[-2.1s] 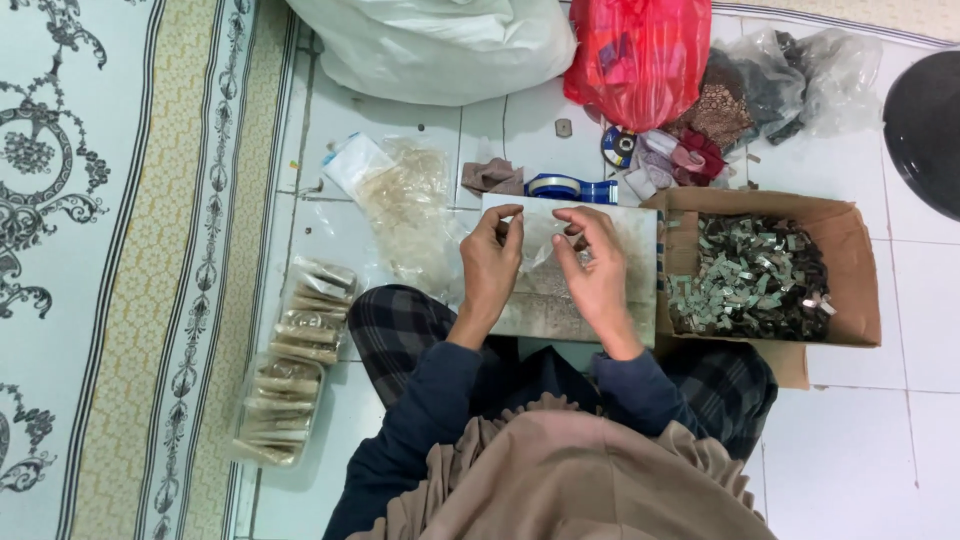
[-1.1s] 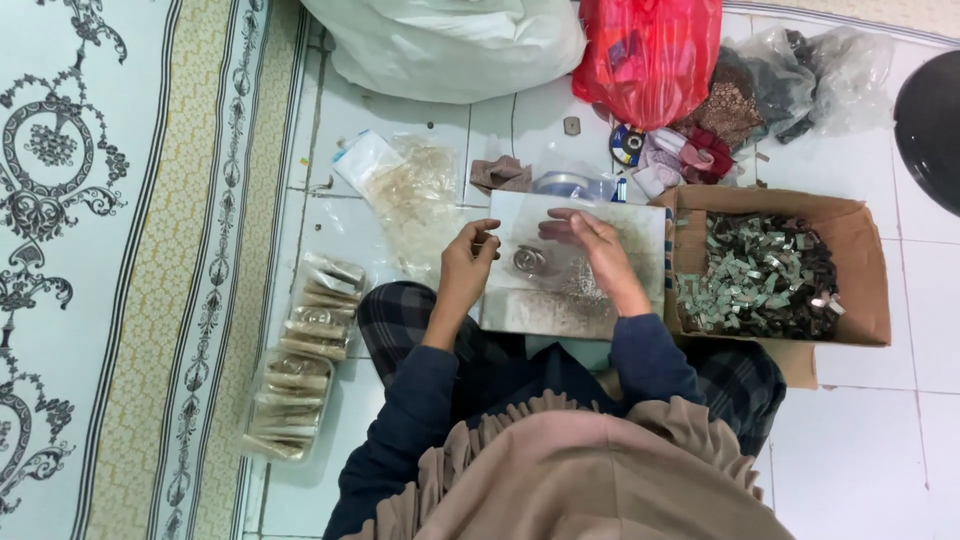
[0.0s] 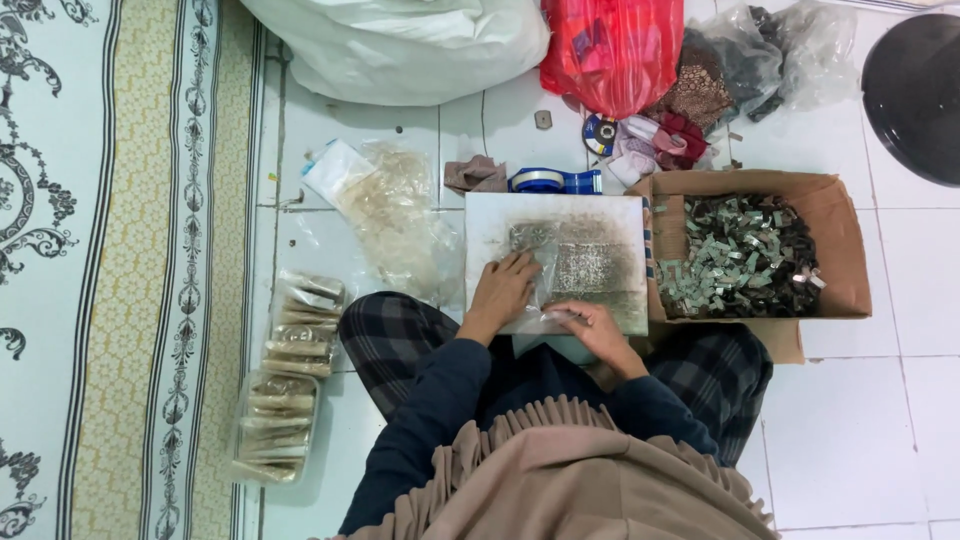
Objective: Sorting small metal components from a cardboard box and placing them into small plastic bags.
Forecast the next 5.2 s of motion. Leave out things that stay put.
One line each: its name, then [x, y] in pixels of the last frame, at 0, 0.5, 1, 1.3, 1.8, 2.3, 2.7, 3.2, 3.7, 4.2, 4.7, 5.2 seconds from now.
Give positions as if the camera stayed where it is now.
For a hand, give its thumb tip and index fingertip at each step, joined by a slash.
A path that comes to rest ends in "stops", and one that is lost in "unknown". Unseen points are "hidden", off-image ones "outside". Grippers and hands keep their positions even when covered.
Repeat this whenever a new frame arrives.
left hand: [533, 284]/[539, 265] [506, 290]/[527, 277] [501, 287]/[498, 272] [528, 314]/[533, 281] [522, 298]/[521, 295] [505, 293]/[513, 279] [516, 304]/[515, 290] [509, 283]/[512, 277] stops
right hand: [556, 318]/[547, 313] [561, 292]/[555, 285] [544, 267]/[551, 276] [537, 262]/[558, 260] [532, 309]/[536, 286] [538, 290]/[542, 275] [539, 305]/[545, 281] [550, 281]/[547, 273] [553, 281]/[553, 280] [572, 253]/[574, 256] [587, 188]/[584, 187] [584, 188]/[588, 188]

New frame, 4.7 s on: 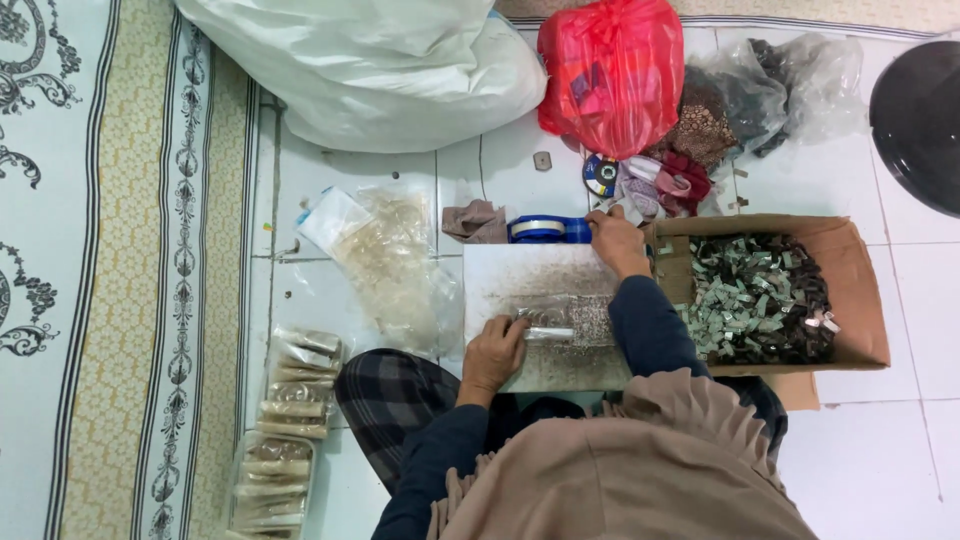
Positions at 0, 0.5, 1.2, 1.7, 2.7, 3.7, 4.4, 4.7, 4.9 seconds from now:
small clear plastic bag of metal pieces: [547, 326] [546, 322] [545, 322] [545, 319] [534, 326] [514, 348] [303, 431] [219, 463] [224, 461]
left hand: [520, 332]/[524, 325] [520, 331]/[523, 323] [519, 331]/[521, 321] [518, 330]/[521, 320] [519, 329]/[521, 320] [507, 331]/[513, 320] [334, 401]/[335, 388] [346, 445]/[347, 427] [343, 441]/[343, 419]
right hand: [590, 224]/[588, 222] [588, 224]/[592, 223] [613, 223]/[608, 212] [607, 228]/[607, 215] [548, 326]/[560, 310] [532, 342]/[534, 321] [360, 370]/[355, 365] [282, 398]/[276, 392] [292, 408]/[288, 404]

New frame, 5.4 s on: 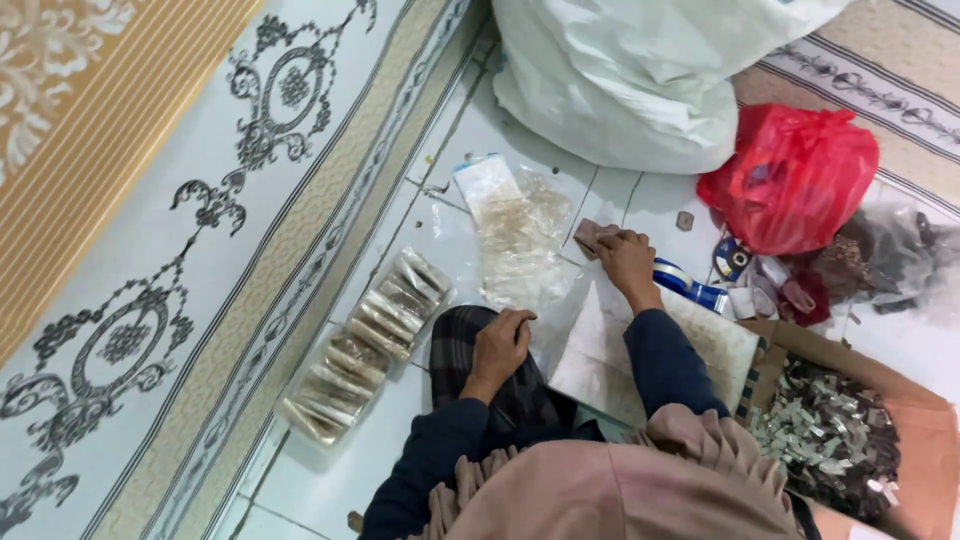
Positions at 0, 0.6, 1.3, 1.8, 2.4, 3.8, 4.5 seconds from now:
pinkish-brown wiping cloth: [595, 237] [597, 243] [610, 365] [653, 395] [654, 384] [610, 210] [658, 233]
left hand: [524, 321]/[535, 316] [524, 303]/[534, 300] [620, 360]/[620, 350] [682, 411]/[677, 369] [672, 409]/[664, 364] [622, 194]/[613, 173] [683, 416]/[688, 413]
right hand: [596, 246]/[600, 242] [611, 234]/[608, 239] [632, 358]/[633, 315] [677, 400]/[642, 375] [698, 432]/[650, 392] [651, 423]/[631, 399] [751, 447]/[758, 431]

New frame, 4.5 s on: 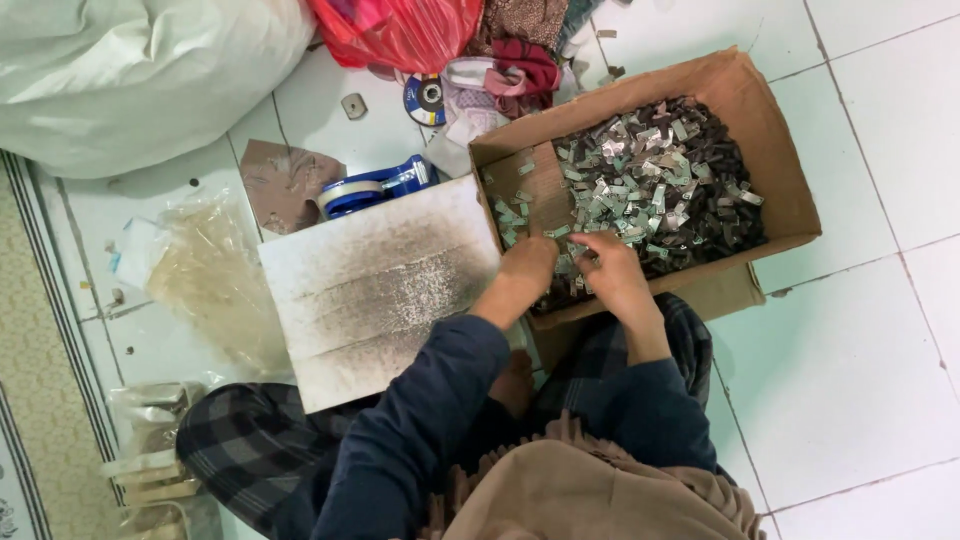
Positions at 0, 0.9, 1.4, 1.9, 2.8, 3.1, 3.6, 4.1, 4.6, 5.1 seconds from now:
bunch of small metal plates: hidden [566, 256] [576, 250] [576, 243] [581, 235] [584, 236] [586, 234] [551, 230] [403, 267] [387, 267]
left hand: [539, 266]/[544, 257] [547, 262]/[552, 258] [566, 249]/[572, 234] [569, 235]/[572, 221] [567, 245]/[575, 232] [572, 245]/[575, 239] [571, 228]/[572, 223] [536, 228]/[539, 222] [392, 278]/[385, 270] [445, 244]/[454, 222]
right hand: [575, 261]/[570, 240] [571, 268]/[576, 265] [588, 243]/[584, 233] [590, 245]/[582, 224] [588, 234]/[584, 217] [591, 231]/[590, 214] [598, 225]/[599, 198] [563, 227]/[566, 201] [411, 264]/[406, 242] [518, 221]/[508, 207]

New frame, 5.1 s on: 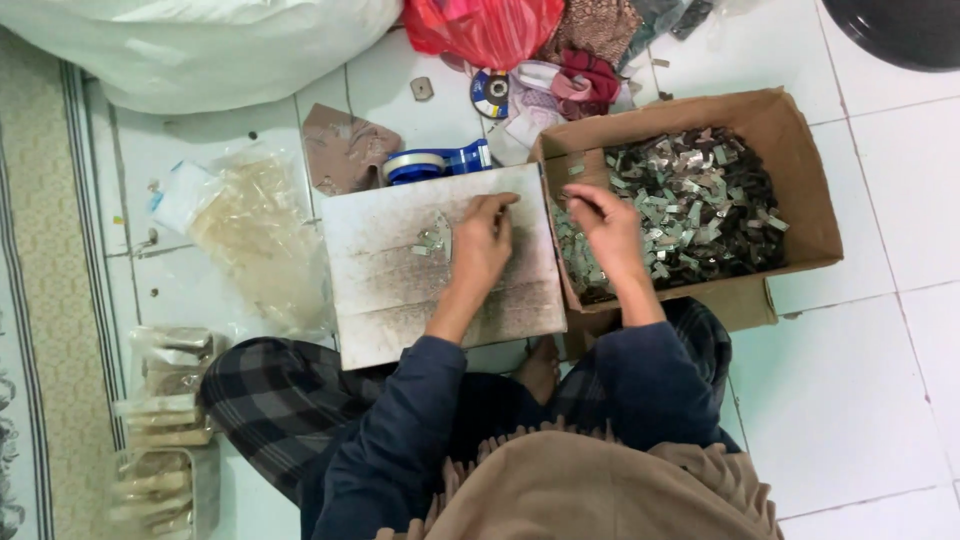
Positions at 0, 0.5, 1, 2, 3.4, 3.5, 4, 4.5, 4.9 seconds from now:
left hand: [504, 217]/[516, 198] [576, 275]/[583, 258] [576, 272]/[581, 260] [589, 236]/[599, 218] [605, 239]/[599, 232] [602, 235]/[597, 228] [607, 230]/[602, 227] [619, 225]/[615, 221] [604, 221]/[603, 220]
right hand: [573, 207]/[566, 192] [613, 266]/[610, 243] [606, 284]/[606, 279] [624, 241]/[612, 230] [625, 230]/[622, 215] [620, 238]/[620, 227] [613, 270]/[606, 269] [609, 271]/[602, 272] [616, 229]/[618, 222]

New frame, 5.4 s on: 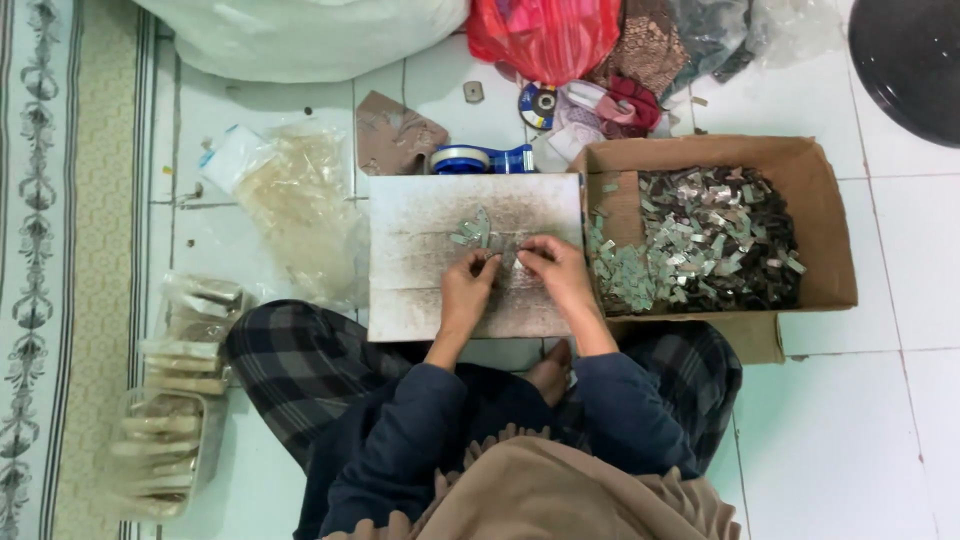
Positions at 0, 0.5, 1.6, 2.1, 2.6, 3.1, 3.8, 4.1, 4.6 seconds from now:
bunch of small metal plates: [504, 261] [469, 250] stops
bunch of small metal plates: hidden hidden hidden hidden [629, 269] [641, 258] [641, 255] [647, 252] [651, 252]
left hand: [495, 260]/[493, 259] [463, 264]/[450, 236] [609, 272]/[616, 272] [595, 287]/[595, 295] [613, 271]/[625, 265] [626, 252]/[650, 238] stops
right hand: [519, 255]/[522, 246] [482, 252]/[473, 236] [635, 279]/[636, 265] [638, 300]/[631, 297] [638, 281]/[632, 274] [648, 263]/[648, 260] [648, 261]/[647, 255] [655, 257]/[656, 254] [664, 252]/[666, 249]

